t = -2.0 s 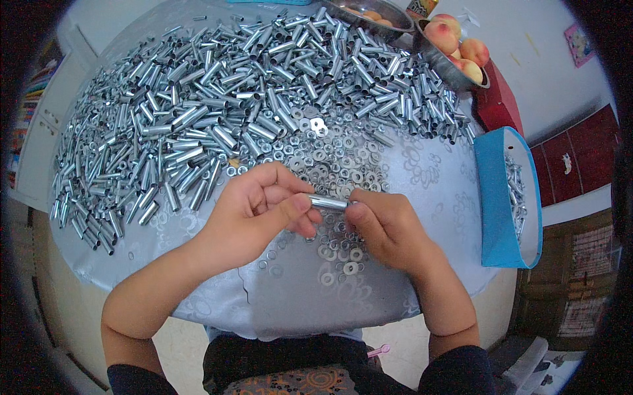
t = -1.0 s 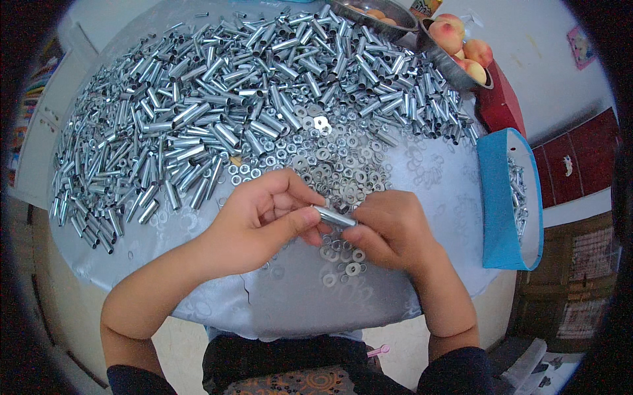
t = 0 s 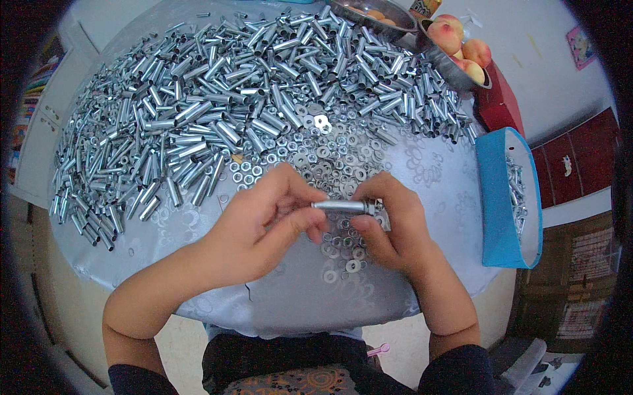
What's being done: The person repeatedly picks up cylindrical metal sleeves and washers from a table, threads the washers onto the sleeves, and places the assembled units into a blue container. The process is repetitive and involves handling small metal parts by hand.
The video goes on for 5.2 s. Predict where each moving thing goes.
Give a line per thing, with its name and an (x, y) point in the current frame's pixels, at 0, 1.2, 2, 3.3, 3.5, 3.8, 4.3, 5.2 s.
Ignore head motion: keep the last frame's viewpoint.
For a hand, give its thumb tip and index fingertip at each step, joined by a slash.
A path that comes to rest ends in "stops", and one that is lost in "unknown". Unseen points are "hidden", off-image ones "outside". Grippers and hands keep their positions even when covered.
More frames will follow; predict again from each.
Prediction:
metal sleeve with bolt: hidden hidden hidden (303, 179) (311, 187) (316, 198) (306, 186) (312, 185)
left hand: (313, 213)/(318, 199) (322, 227)/(319, 182) (227, 155)/(242, 126) (303, 173)/(312, 165) (321, 200)/(327, 182) (331, 225)/(340, 205) (315, 205)/(320, 181) (312, 205)/(316, 182)
right hand: (342, 228)/(355, 200) (515, 140)/(488, 125) (374, 188)/(370, 178) (335, 225)/(337, 213) (336, 223)/(338, 208) (340, 223)/(346, 175) (351, 207)/(347, 188) (331, 222)/(329, 206)

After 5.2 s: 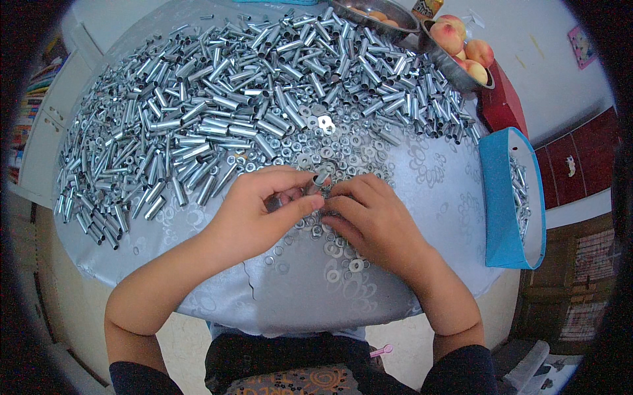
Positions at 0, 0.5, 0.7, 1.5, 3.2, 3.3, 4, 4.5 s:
metal sleeve with bolt: (315, 186) (314, 187) (314, 187) (313, 170) (313, 172) (312, 172) (312, 202) (313, 190)
flat metal washer: hidden hidden hidden hidden hidden hidden (332, 194) (322, 179)
left hand: (315, 205)/(318, 182) (317, 208)/(314, 193) (314, 206)/(314, 197) (316, 189)/(319, 178) (316, 193)/(316, 190) (315, 192)/(315, 189) (321, 219)/(322, 199) (319, 208)/(313, 193)
right hand: (334, 222)/(331, 206) (326, 236)/(319, 216) (328, 242)/(319, 218) (319, 249)/(299, 238) (334, 249)/(331, 237) (334, 250)/(331, 238) (346, 215)/(340, 193) (348, 240)/(347, 225)

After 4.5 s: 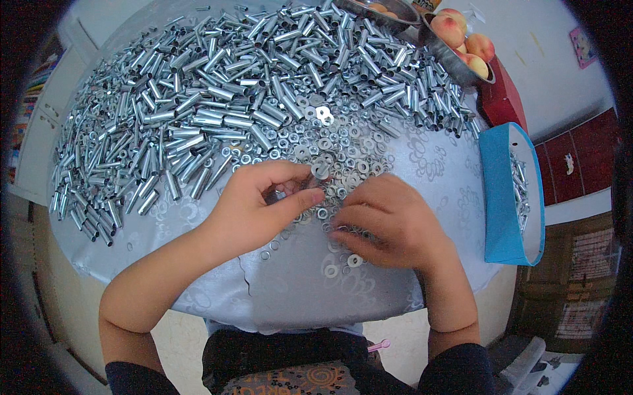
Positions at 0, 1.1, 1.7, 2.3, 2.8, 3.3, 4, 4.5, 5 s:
metal sleeve with bolt: (311, 182) (312, 188) (314, 187) (309, 196) (310, 198) (311, 202) (312, 187) stops
flat metal washer: (319, 171) (324, 179) (324, 178) (329, 187) (328, 194) (329, 199) (324, 180) stops
left hand: (317, 201)/(310, 185) (320, 205)/(314, 188) (318, 207)/(316, 185) (322, 213)/(322, 193) (321, 213)/(324, 192) (323, 217)/(326, 195) (320, 206)/(320, 186) (323, 205)/(316, 185) (320, 210)/(319, 190)
right hand: (347, 234)/(346, 218) (351, 224)/(348, 207) (341, 221)/(347, 210) (358, 195)/(369, 179) (348, 205)/(354, 186) (345, 212)/(353, 198) (376, 172)/(380, 161) (354, 204)/(348, 188) (354, 192)/(356, 178)

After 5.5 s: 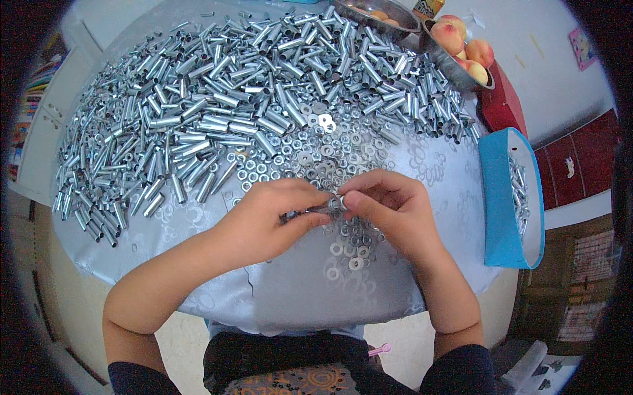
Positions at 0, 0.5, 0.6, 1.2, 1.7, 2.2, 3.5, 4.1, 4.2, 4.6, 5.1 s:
metal sleeve with bolt: (315, 208) (316, 202) (319, 204) (321, 208) (321, 205) (324, 205) (324, 216) (328, 224) stops
metal hex nut: (341, 201) (343, 196) (346, 199) (347, 207) (346, 204) (345, 202) (339, 217) (344, 224) (344, 224) (343, 223) hidden
left hand: (320, 224)/(325, 204) (318, 217)/(326, 196) (318, 216)/(326, 195) (316, 219)/(326, 199) (319, 219)/(327, 201) (320, 217)/(325, 199) (315, 194)/(300, 232) (322, 200)/(303, 233) stops
right hand: (349, 199)/(343, 190) (345, 213)/(347, 187) (344, 216)/(347, 190) (345, 221)/(348, 201) (351, 216)/(343, 193) (348, 215)/(354, 195) (335, 232)/(345, 212) (341, 237)/(351, 222) (344, 236)/(352, 220) (338, 243)/(346, 209) (343, 236)/(346, 212)

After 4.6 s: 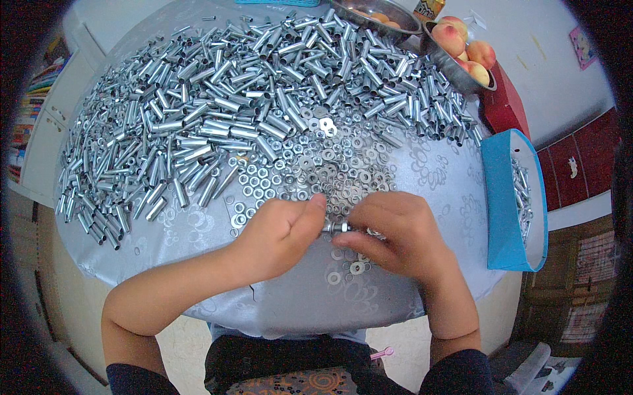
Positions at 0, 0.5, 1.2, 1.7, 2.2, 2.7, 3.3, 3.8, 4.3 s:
left hand: (323, 201)/(305, 239) (325, 203)/(304, 238) (328, 208)/(307, 238) (328, 208)/(309, 236) (328, 211)/(311, 236) (327, 208)/(310, 236) (329, 209)/(310, 238) (329, 215)/(313, 235) (324, 207)/(309, 231)
right hand: (339, 247)/(347, 213) (344, 241)/(347, 217) (344, 246)/(354, 223) (343, 245)/(350, 225) (340, 242)/(349, 226) (338, 245)/(345, 224) (336, 247)/(345, 233) (331, 242)/(336, 238) (328, 234)/(336, 237)

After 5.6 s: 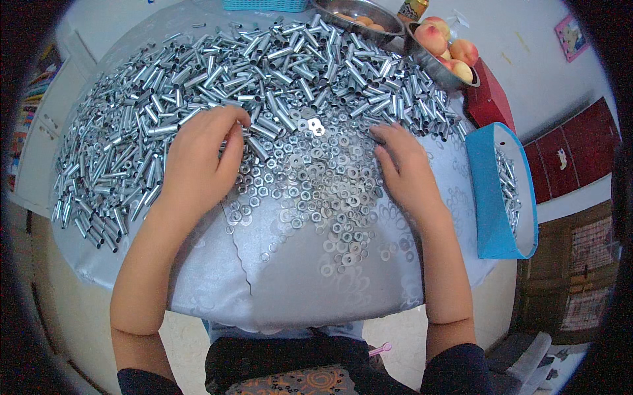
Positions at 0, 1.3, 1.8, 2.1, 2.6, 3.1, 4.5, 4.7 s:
metal sleeve with bolt: hidden (318, 215) (305, 204) (323, 196) (328, 223) (307, 166) (322, 186) (324, 189)
left hand: (243, 131)/(243, 132) (281, 193)/(273, 186) (299, 196)/(293, 183) (304, 206)/(304, 189) (324, 229)/(315, 235) (286, 162)/(297, 195) (300, 182)/(304, 212) (303, 185)/(307, 216)
right hand: (381, 150)/(382, 131) (322, 229)/(317, 207) (323, 231)/(321, 210) (333, 214)/(334, 189) (332, 234)/(329, 210) (345, 209)/(344, 178) (351, 193)/(353, 162) (349, 196)/(351, 163)

